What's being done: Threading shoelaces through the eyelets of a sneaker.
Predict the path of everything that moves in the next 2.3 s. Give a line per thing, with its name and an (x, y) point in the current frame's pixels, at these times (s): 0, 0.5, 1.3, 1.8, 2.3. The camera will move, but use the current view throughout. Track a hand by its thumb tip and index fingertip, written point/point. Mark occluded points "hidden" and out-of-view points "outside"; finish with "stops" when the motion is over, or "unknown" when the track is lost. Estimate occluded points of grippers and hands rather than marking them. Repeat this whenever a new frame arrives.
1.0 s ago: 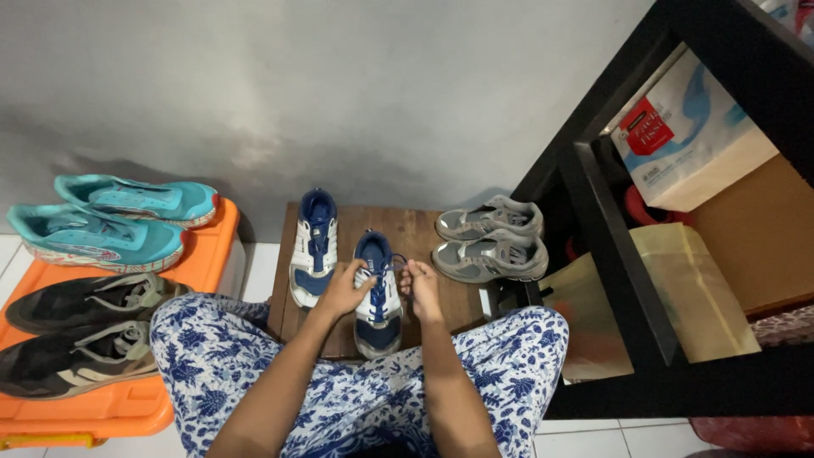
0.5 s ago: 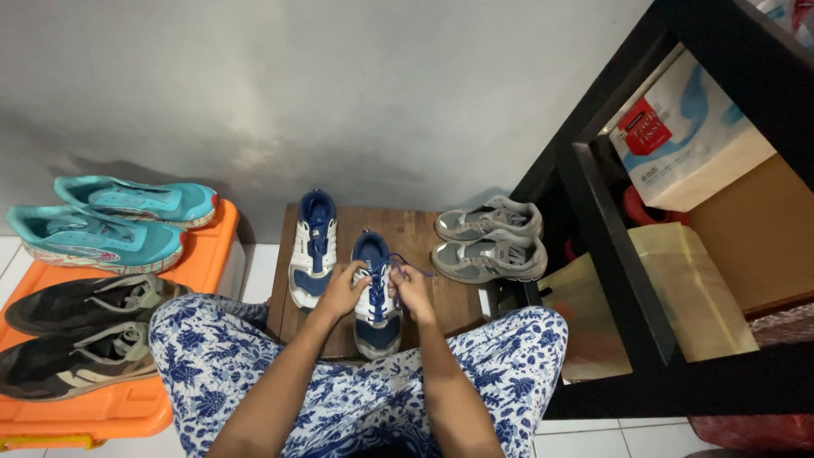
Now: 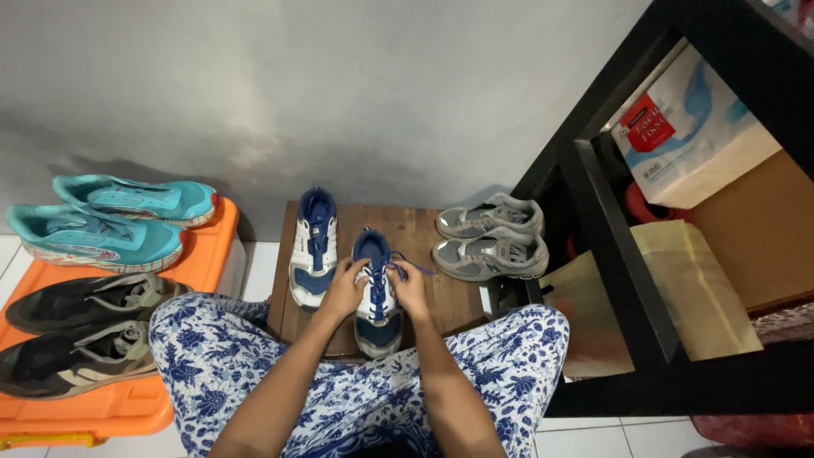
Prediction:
left hand: (366, 277)/(369, 259) (367, 278)/(374, 260) (372, 260)/(381, 250) (377, 259)/(378, 251) (367, 266)/(372, 252)

